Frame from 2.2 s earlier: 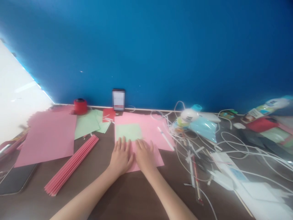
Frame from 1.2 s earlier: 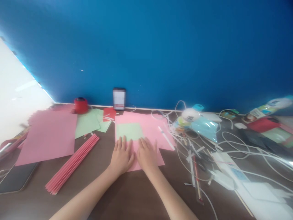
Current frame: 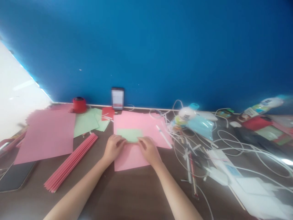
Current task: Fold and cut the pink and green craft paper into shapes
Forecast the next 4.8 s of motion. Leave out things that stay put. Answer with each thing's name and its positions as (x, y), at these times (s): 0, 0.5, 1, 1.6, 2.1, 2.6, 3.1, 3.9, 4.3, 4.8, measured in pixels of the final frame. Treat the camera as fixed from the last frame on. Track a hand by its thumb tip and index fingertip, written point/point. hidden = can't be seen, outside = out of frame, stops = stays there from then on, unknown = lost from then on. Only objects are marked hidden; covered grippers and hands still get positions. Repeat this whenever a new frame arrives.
light green paper sheet being folded: (130, 135) (133, 139) (131, 137) (132, 135) (132, 136) (126, 132) (133, 137) (131, 135) (129, 136) (139, 134)
left hand: (125, 141)/(126, 141) (123, 137)/(123, 134) (128, 142)/(129, 141) (128, 145)/(131, 143) (128, 146)/(131, 146) (120, 142)/(124, 140) (127, 145)/(131, 143) (124, 143)/(129, 143) (127, 146)/(131, 145) (124, 145)/(128, 144)
right hand: (140, 141)/(137, 139) (143, 138)/(144, 137) (135, 144)/(133, 144) (138, 145)/(134, 146) (137, 146)/(134, 149) (151, 139)/(147, 139) (138, 145)/(136, 147) (149, 140)/(147, 143) (139, 145)/(135, 146) (151, 138)/(147, 140)

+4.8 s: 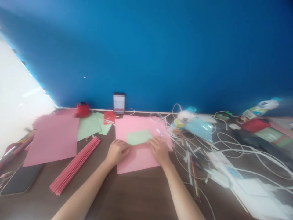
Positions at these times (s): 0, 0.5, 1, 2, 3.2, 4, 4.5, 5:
light green paper sheet being folded: (140, 137) (132, 136) (130, 133) (131, 135) (134, 136) stops
left hand: (126, 148)/(130, 147) (125, 140)/(126, 135) (118, 145)/(124, 132) (119, 148)/(125, 132) (128, 145)/(127, 132) (126, 142)/(126, 142) (125, 141)/(123, 145) (124, 141)/(121, 143)
right hand: (152, 141)/(147, 143) (138, 149)/(134, 149) (140, 146)/(140, 144) (145, 145)/(145, 141) (143, 142)/(145, 144) (143, 142)/(144, 144) (143, 143)/(144, 145) (143, 143)/(147, 147)

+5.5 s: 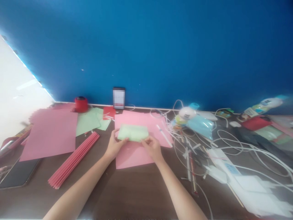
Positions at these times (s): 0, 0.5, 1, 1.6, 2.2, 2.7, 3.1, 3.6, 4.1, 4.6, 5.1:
light green paper sheet being folded: (133, 133) (135, 132) (135, 132) (135, 132) (134, 132) (133, 132) (134, 131) (133, 133) (135, 132) (138, 132) (143, 132)
left hand: (127, 138)/(120, 129) (128, 139)/(123, 130) (129, 139)/(127, 131) (129, 141)/(127, 131) (129, 142)/(128, 133) (128, 141)/(127, 132) (128, 140)/(127, 132) (130, 142)/(128, 137) (129, 140)/(130, 138) stops
right hand: (142, 139)/(145, 143) (136, 141)/(137, 134) (138, 139)/(139, 138) (142, 137)/(143, 137) (144, 137)/(144, 137) (156, 132)/(148, 135) (144, 137)/(143, 139) (137, 142)/(135, 141) (141, 139)/(138, 141) (139, 140)/(137, 145) (141, 139)/(144, 148)

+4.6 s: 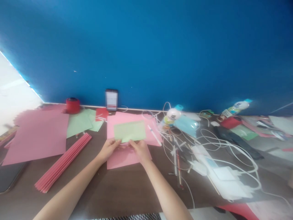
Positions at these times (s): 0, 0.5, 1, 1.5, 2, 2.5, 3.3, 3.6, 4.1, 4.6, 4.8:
light green paper sheet being folded: (130, 131) (134, 132) (128, 133) (128, 130) (124, 128) (122, 130) (127, 134) (129, 133) (130, 132) (128, 139) (125, 141)
left hand: (121, 140)/(124, 140) (119, 137)/(123, 139) (122, 142)/(123, 137) (114, 134)/(118, 132) (115, 136)/(114, 131) (117, 137)/(115, 131) (120, 141)/(120, 134) (118, 139)/(113, 128) (119, 141)/(119, 140) (120, 149)/(125, 145) (123, 155)/(131, 153)
right hand: (130, 139)/(129, 144) (133, 138)/(135, 147) (134, 137)/(136, 145) (136, 136)/(137, 136) (136, 136)/(136, 137) (134, 136)/(134, 138) (130, 140)/(131, 140) (133, 138)/(135, 139) (136, 137)/(141, 133) (135, 140)/(136, 131) (133, 142)/(132, 133)

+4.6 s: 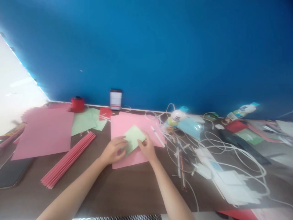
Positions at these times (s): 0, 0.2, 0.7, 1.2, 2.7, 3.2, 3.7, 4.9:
light green paper sheet being folded: (132, 139) (128, 141) (124, 141) (124, 141) (124, 141) (124, 141) (125, 141) (129, 145)
small purple-handled scissors: hidden hidden hidden (153, 116) (133, 132) (133, 123) hidden (133, 137)
left hand: (123, 149)/(129, 145) (127, 155)/(135, 153) (128, 149)/(131, 145) (126, 149)/(132, 144) (129, 151)/(130, 144) (129, 151)/(132, 142) (130, 151)/(125, 135) (132, 145)/(130, 131)
right hand: (139, 140)/(140, 132) (137, 143)/(135, 133) (144, 134)/(141, 130) (149, 117)/(148, 116) (126, 135)/(132, 132) (129, 127)/(131, 122) unknown

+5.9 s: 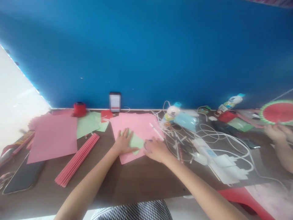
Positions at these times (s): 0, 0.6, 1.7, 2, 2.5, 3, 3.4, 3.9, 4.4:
left hand: (137, 149)/(134, 131) (135, 146)/(136, 136) (124, 131)/(123, 131) stops
right hand: (145, 151)/(146, 142) (155, 142)/(151, 133) (142, 134)/(140, 134) (143, 134)/(141, 133) (142, 134)/(141, 133) (143, 134)/(143, 133) (144, 132)/(144, 133) (143, 134)/(143, 133) (143, 135)/(143, 133)

